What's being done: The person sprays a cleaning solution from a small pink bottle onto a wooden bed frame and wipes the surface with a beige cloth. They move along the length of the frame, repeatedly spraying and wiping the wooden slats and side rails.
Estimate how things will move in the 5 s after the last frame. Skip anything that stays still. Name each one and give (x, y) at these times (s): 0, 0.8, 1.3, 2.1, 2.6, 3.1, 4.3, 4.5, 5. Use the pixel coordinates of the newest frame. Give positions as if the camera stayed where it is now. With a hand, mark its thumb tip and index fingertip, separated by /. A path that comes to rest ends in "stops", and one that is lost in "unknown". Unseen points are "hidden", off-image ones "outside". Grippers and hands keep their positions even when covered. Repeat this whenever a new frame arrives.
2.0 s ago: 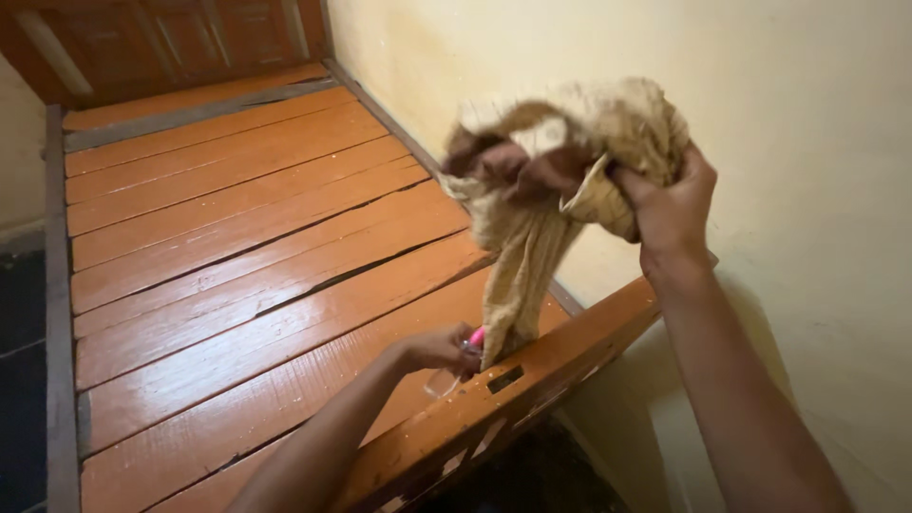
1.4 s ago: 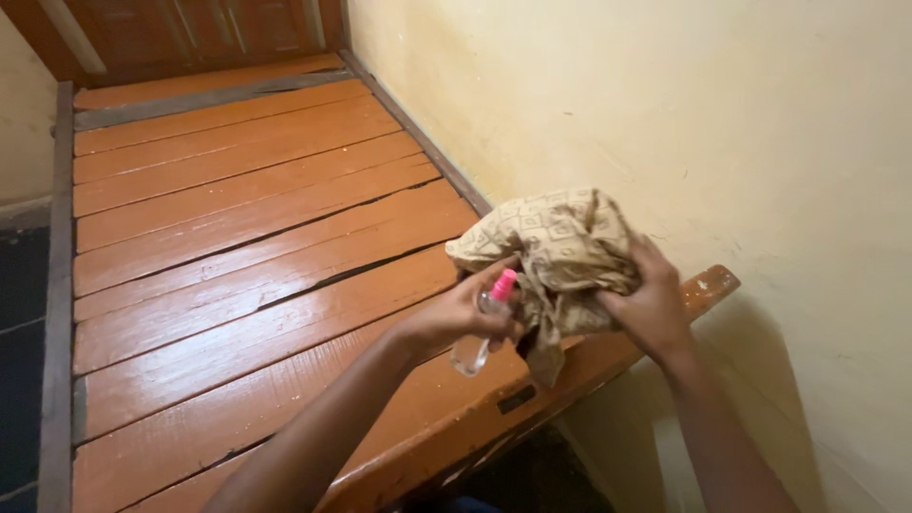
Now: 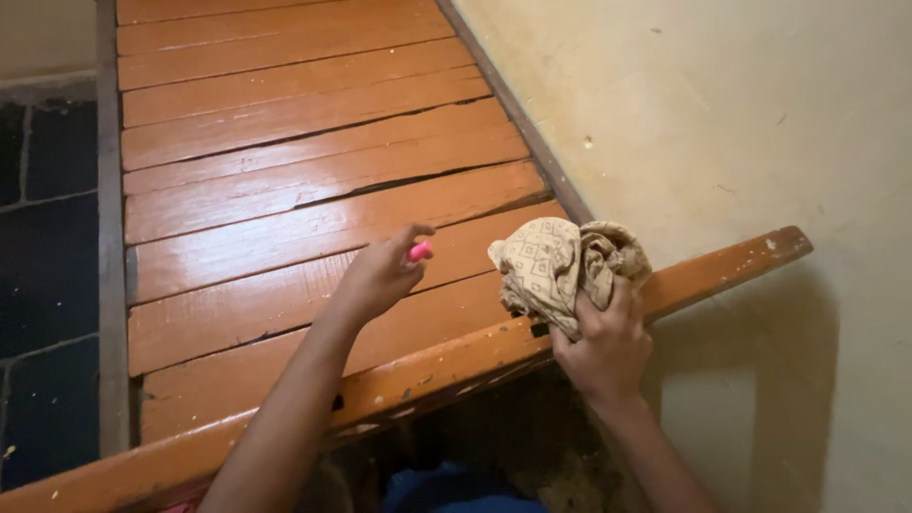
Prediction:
small clear spray bottle with pink nozzle: (413, 258) (365, 248) (369, 251) (390, 258) (396, 264) (387, 262) (391, 251) stops
beige patterned cloth: (567, 271) (672, 209) (711, 179) (530, 280) (526, 275) (526, 273) (493, 278) (584, 224) (658, 194)
left hand: (419, 265)/(428, 233) (382, 254)/(382, 227) (390, 255)/(386, 231) (408, 265)/(411, 240) (416, 267)/(414, 245) (405, 266)/(409, 247) (410, 258)/(411, 230) (404, 255)/(408, 230) (401, 252)/(406, 230)
right hand: (556, 323)/(573, 292) (675, 250)/(677, 230) (688, 222)/(718, 195) (545, 303)/(587, 279) (480, 334)/(502, 250) (494, 308)/(515, 258) (456, 325)/(476, 266) (584, 256)/(611, 207) (636, 203)/(670, 169)

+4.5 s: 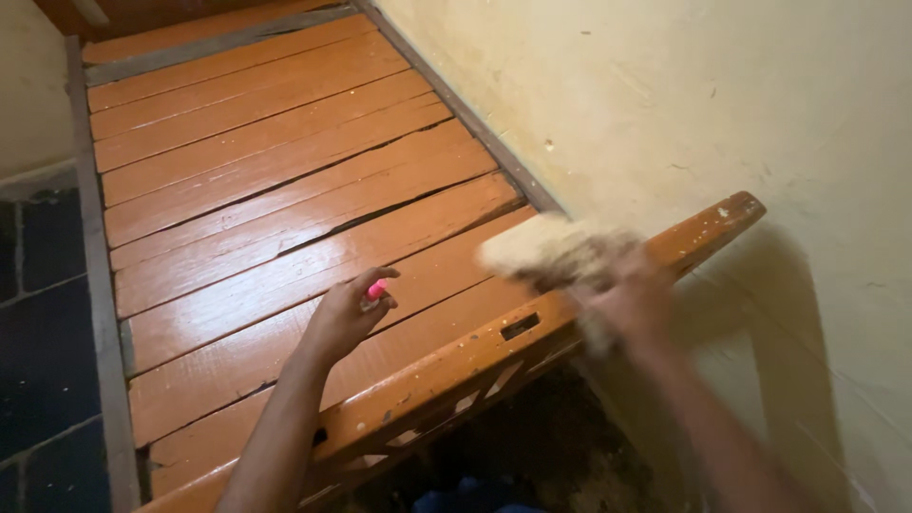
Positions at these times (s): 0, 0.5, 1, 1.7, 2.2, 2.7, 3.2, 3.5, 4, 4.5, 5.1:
small clear spray bottle with pink nozzle: (372, 296) (373, 293) (361, 296) (367, 287) (360, 285) (366, 274) (385, 283) (371, 278) (361, 275) (374, 264) (335, 267)
beige patterned cloth: (567, 259) (639, 224) (473, 321) (519, 307) (601, 228) (684, 194) (501, 292) (495, 280) (648, 189) (501, 292) (454, 295)
left hand: (391, 300)/(395, 275) (388, 297)/(392, 275) (382, 299)/(383, 267) (386, 293)/(388, 260) (381, 286)/(380, 253) (385, 277)/(384, 246) (404, 289)/(404, 253) (391, 283)/(390, 249) (381, 278)/(379, 247) (391, 269)/(390, 236) (357, 265)/(352, 234)
right hand: (569, 291)/(592, 241) (617, 235)/(649, 199) (467, 369)/(467, 314) (491, 330)/(504, 288) (617, 249)/(630, 217) (684, 206)/(720, 175) (486, 333)/(490, 287) (495, 303)/(493, 252) (631, 198)/(660, 165) (468, 311)/(487, 276) (443, 318)/(440, 273)

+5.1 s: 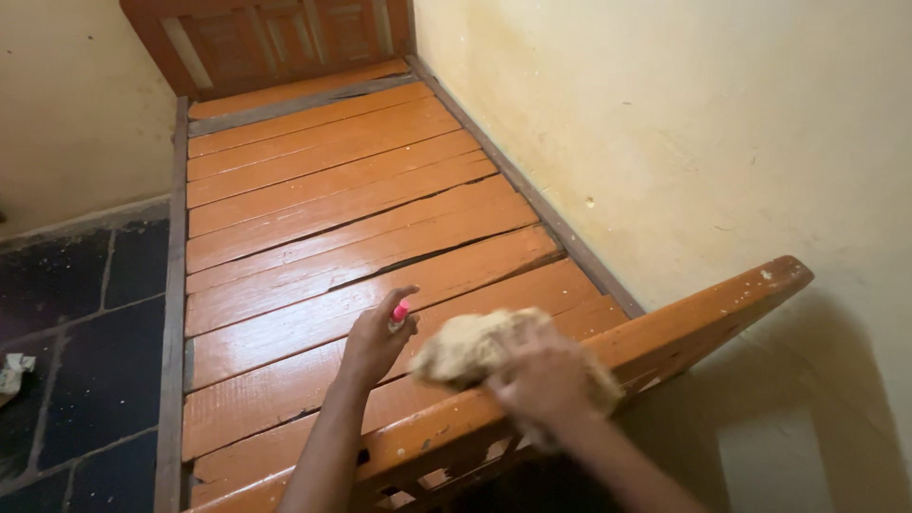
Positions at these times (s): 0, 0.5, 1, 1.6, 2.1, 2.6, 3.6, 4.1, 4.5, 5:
small clear spray bottle with pink nozzle: (398, 318) (330, 347) (309, 361) (302, 359) (299, 338) (318, 324) (312, 334) (329, 336) (289, 353) (259, 365)
beige patterned cloth: (506, 359) (711, 282) (512, 368) (452, 376) (697, 265) (532, 333) (726, 251) (548, 318) (437, 367) (608, 303)
left hand: (417, 319)/(416, 289) (359, 336)/(357, 330) (328, 344)/(321, 341) (321, 345)/(317, 339) (317, 328)/(312, 317) (337, 319)/(328, 303) (335, 330)/(328, 315) (350, 331)/(343, 312) (315, 343)/(309, 321) (286, 354)/(276, 330)
right hand: (493, 381)/(494, 334) (691, 288)/(723, 255) (480, 383)/(494, 344) (434, 398)/(437, 360) (672, 268)/(713, 235) (509, 339)/(529, 312) (716, 257)/(756, 236) (518, 342)/(546, 299) (371, 409)/(406, 355) (580, 314)/(611, 278)

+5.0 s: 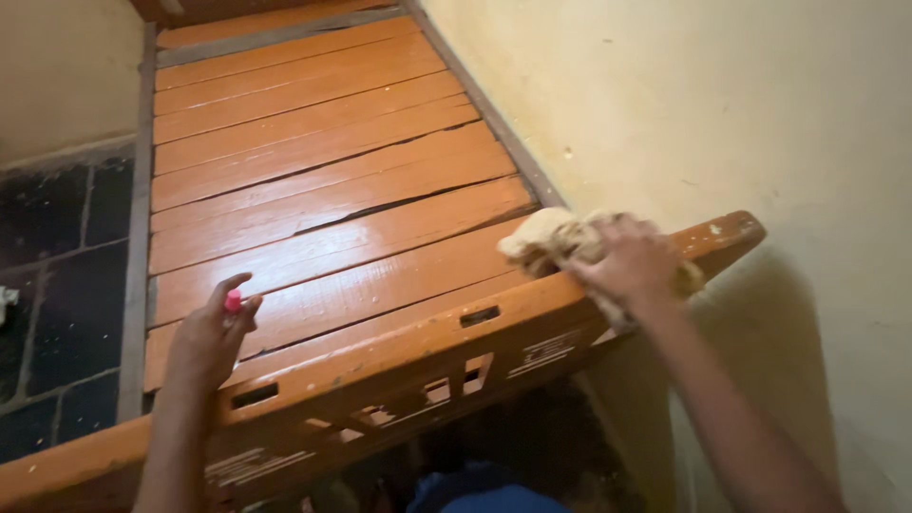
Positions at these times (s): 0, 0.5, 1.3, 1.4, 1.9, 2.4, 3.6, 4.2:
small clear spray bottle with pink nozzle: (231, 311) (223, 307) (234, 298) (220, 291) (237, 281) (234, 293) (235, 282) (197, 398)
beige patterned cloth: (591, 252) (694, 213) (369, 320) (339, 322) (409, 295) (711, 205) (552, 261) (631, 218)
left hand: (258, 300)/(249, 276) (248, 288)/(232, 265) (255, 275)/(244, 256) (243, 270)/(234, 251) (260, 264)/(254, 250) (255, 272)/(251, 263) (257, 276)/(235, 265) (216, 364)/(105, 332)
right hand: (562, 263)/(596, 227) (672, 203)/(708, 178) (318, 351)/(345, 307) (301, 359)/(308, 315) (399, 317)/(405, 279) (705, 207)/(747, 189) (533, 272)/(565, 247) (637, 219)/(671, 199)

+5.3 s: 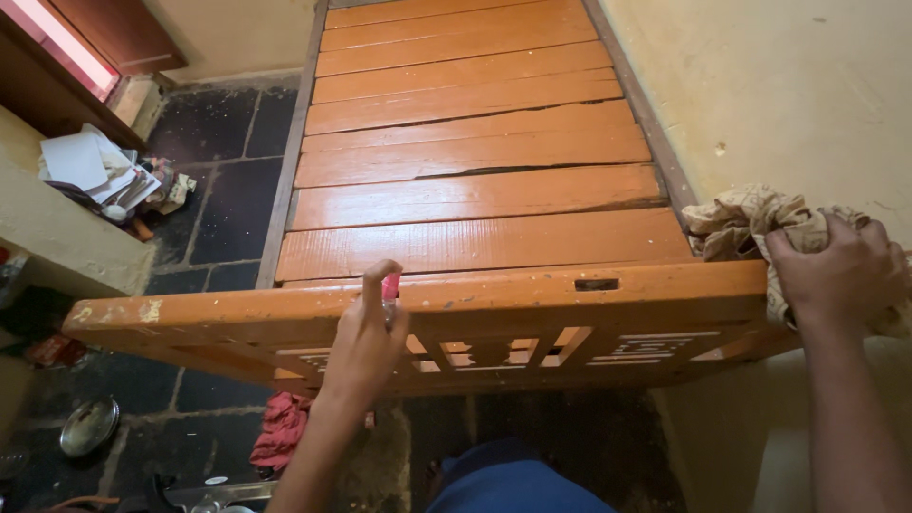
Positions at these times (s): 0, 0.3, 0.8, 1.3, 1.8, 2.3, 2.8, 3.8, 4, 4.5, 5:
small clear spray bottle with pink nozzle: (389, 304) (349, 283) (288, 222) (306, 220) (319, 224) (318, 230) (328, 234) (316, 255) (319, 252) (316, 241) (308, 240)
beige patterned cloth: (777, 242) (776, 247) (520, 276) (485, 267) (620, 286) (454, 275) (636, 302) (673, 237) (861, 269) (640, 262) (444, 281)
left hand: (398, 303)/(391, 266) (366, 284)/(352, 248) (296, 217)/(284, 201) (314, 217)/(302, 195) (323, 223)/(316, 196) (320, 229)/(316, 214) (332, 239)/(326, 218) (321, 255)/(318, 239) (326, 253)/(323, 239) (323, 237)/(316, 226) (314, 238)/(308, 224)
right hand: (779, 247)/(830, 232) (776, 244)/(825, 232) (522, 291)/(538, 270) (460, 253)/(489, 259) (596, 299)/(619, 276) (418, 274)/(431, 261) (613, 328)/(648, 301) (657, 229)/(692, 215) (805, 244)/(844, 234) (651, 282)/(667, 246) (413, 288)/(408, 273)

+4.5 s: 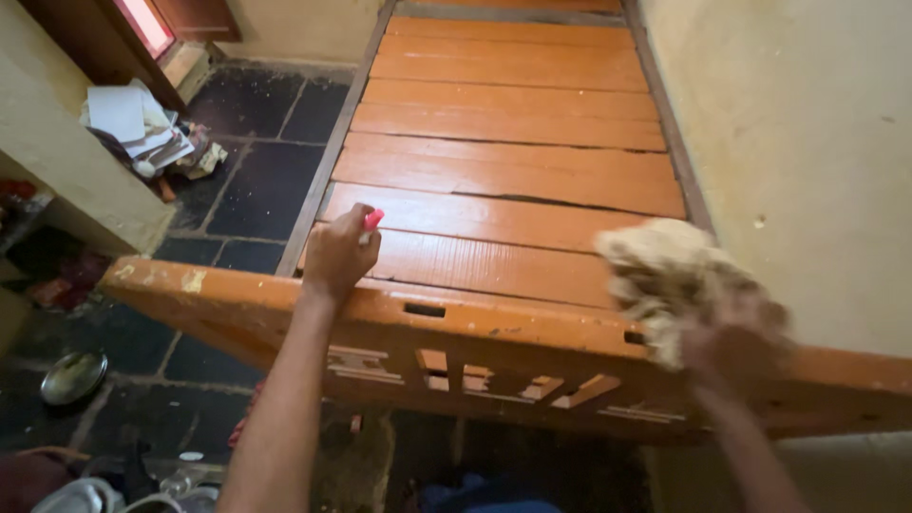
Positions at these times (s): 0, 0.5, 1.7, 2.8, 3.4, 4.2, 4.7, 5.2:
small clear spray bottle with pink nozzle: (368, 229) (358, 227) (366, 225) (392, 327) (399, 308) (331, 314) (324, 282) (333, 276)
beige patterned cloth: (684, 285) (494, 282) (542, 277) (757, 280) (754, 286) (469, 313) (423, 295) (548, 300)
left hand: (374, 226)/(370, 214) (364, 226)/(361, 212) (371, 216)/(371, 204) (414, 305)/(393, 264) (413, 287)/(402, 256) (343, 278)/(311, 241) (337, 251)/(314, 221) (346, 248)/(318, 208)
right hand: (694, 305)/(714, 271) (463, 285)/(459, 270) (533, 287)/(524, 264) (764, 287)/(770, 267) (766, 286)/(764, 268) (429, 339)/(429, 330) (381, 310)/(385, 295) (516, 348)/(521, 329)

